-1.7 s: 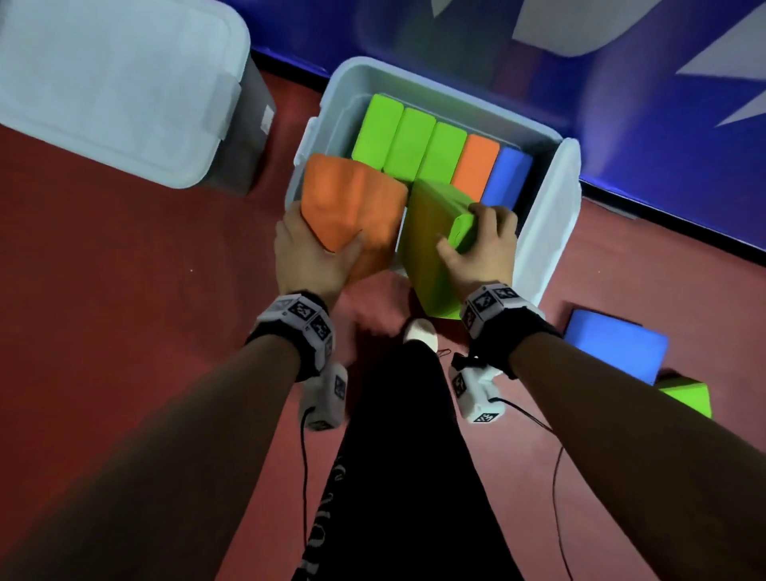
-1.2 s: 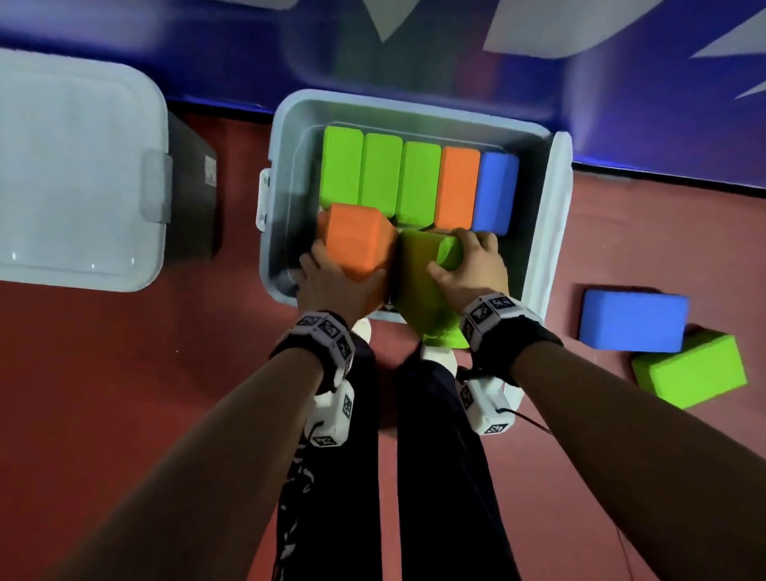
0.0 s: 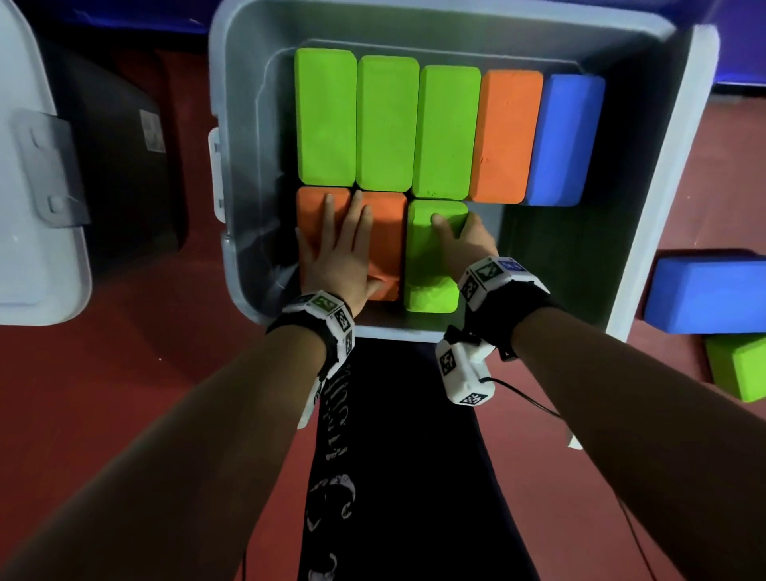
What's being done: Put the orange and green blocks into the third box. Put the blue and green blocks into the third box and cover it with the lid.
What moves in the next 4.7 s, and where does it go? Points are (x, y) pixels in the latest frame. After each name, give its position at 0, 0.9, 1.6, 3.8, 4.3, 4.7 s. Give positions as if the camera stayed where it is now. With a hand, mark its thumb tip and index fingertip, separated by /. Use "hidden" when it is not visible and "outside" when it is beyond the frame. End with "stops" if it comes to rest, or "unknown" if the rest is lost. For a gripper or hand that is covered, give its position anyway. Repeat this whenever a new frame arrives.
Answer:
green foam block: (432, 255) (428, 248) (425, 225) stops
blue foam block: (709, 294) (709, 294) (709, 294) (711, 285) outside outside
green foam block: (740, 365) (740, 365) (740, 365) (744, 339) (751, 353) outside
left hand: (388, 283)/(367, 207) (424, 280)/(361, 214) (551, 337)/(552, 290) (727, 286)/(666, 273) outside/(738, 274) outside
right hand: (438, 215)/(461, 220) (434, 215)/(449, 225) (596, 387)/(600, 377) outside outside outside

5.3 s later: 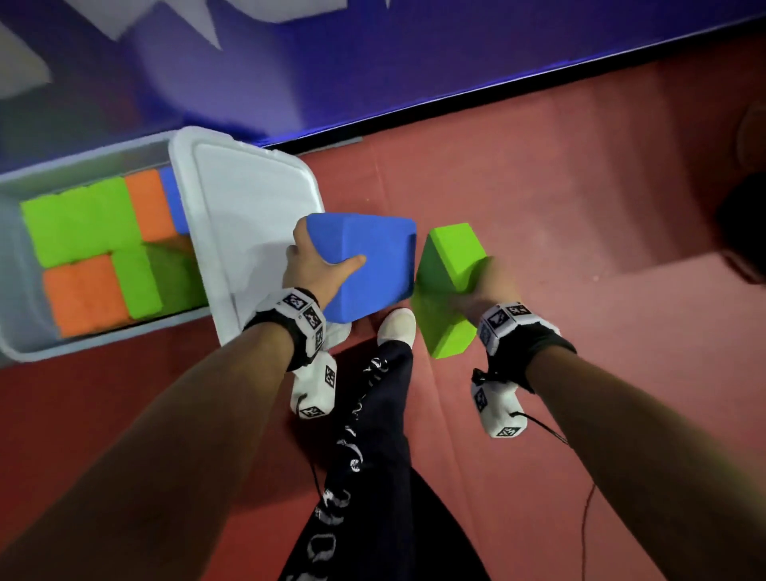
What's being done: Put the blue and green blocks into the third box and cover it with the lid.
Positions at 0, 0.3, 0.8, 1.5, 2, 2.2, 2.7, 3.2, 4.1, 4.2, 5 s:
blue foam block: (364, 264) (227, 318) (15, 420) (70, 299) (122, 268) (123, 266) (168, 269) (201, 279) (213, 286) stops
green foam block: (449, 287) (356, 337) (27, 420) (86, 238) (83, 215) (77, 209) (126, 228) (175, 252) (192, 252) stops
left hand: (360, 253)/(307, 220) (204, 325)/(124, 298) outside outside (83, 250)/(34, 240) (83, 246)/(43, 218) (114, 254)/(97, 218) (169, 297)/(176, 261) (170, 256)/(150, 213) (166, 254)/(144, 212) (109, 287)/(85, 254)
right hand: (443, 298)/(487, 272) (366, 336)/(420, 302) (43, 393)/(96, 329) (106, 256)/(161, 222) (94, 228)/(153, 213) (86, 221)/(147, 207) (141, 276)/(174, 234) (185, 274)/(203, 258) (203, 285)/(205, 256) (197, 282)/(200, 253) (164, 281)/(153, 223)

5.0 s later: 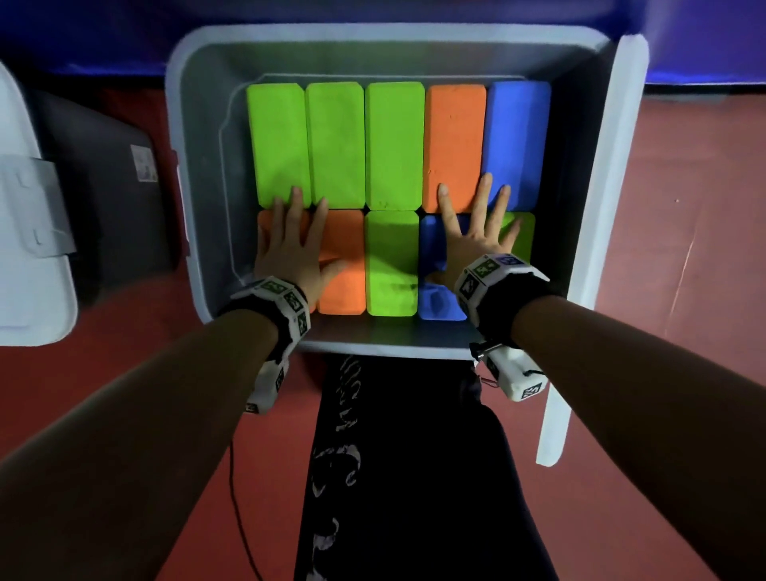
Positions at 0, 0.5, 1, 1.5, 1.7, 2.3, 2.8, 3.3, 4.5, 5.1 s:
white plastic box lid: (602, 210) (609, 204) (596, 223) (575, 271) (565, 320) (379, 221) (388, 192) (372, 197) (397, 183) (397, 183)
left hand: (347, 263)/(322, 200) (448, 254)/(448, 187) (492, 278)/(565, 209) (453, 377)/(527, 339) (398, 398)/(425, 385) (285, 413)/(268, 377) (331, 362)/(331, 319) (499, 261)/(527, 199) (221, 258)/(194, 215) (226, 244)/(192, 227)
right hand: (424, 274)/(444, 184) (563, 258)/(619, 200) (574, 318)/(601, 312) (548, 461)/(556, 418) (527, 507)/(520, 458) (393, 391)/(383, 380) (474, 334)/(473, 299) (575, 245)/(631, 221) (353, 246)/(346, 189) (256, 265)/(252, 199)

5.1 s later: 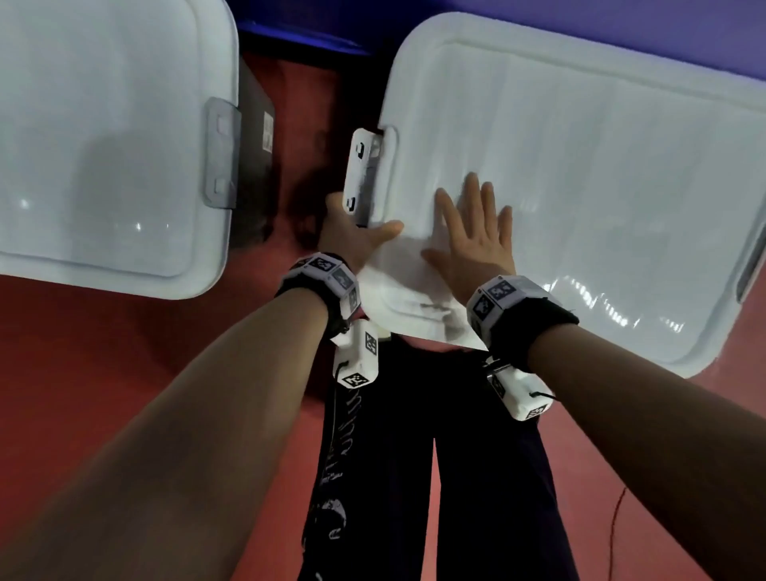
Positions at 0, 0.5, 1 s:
left hand: (399, 227)/(352, 205) (394, 218)/(370, 197) (272, 334)/(265, 299)
right hand: (428, 252)/(445, 188) (424, 260)/(445, 186) (405, 270)/(415, 211)

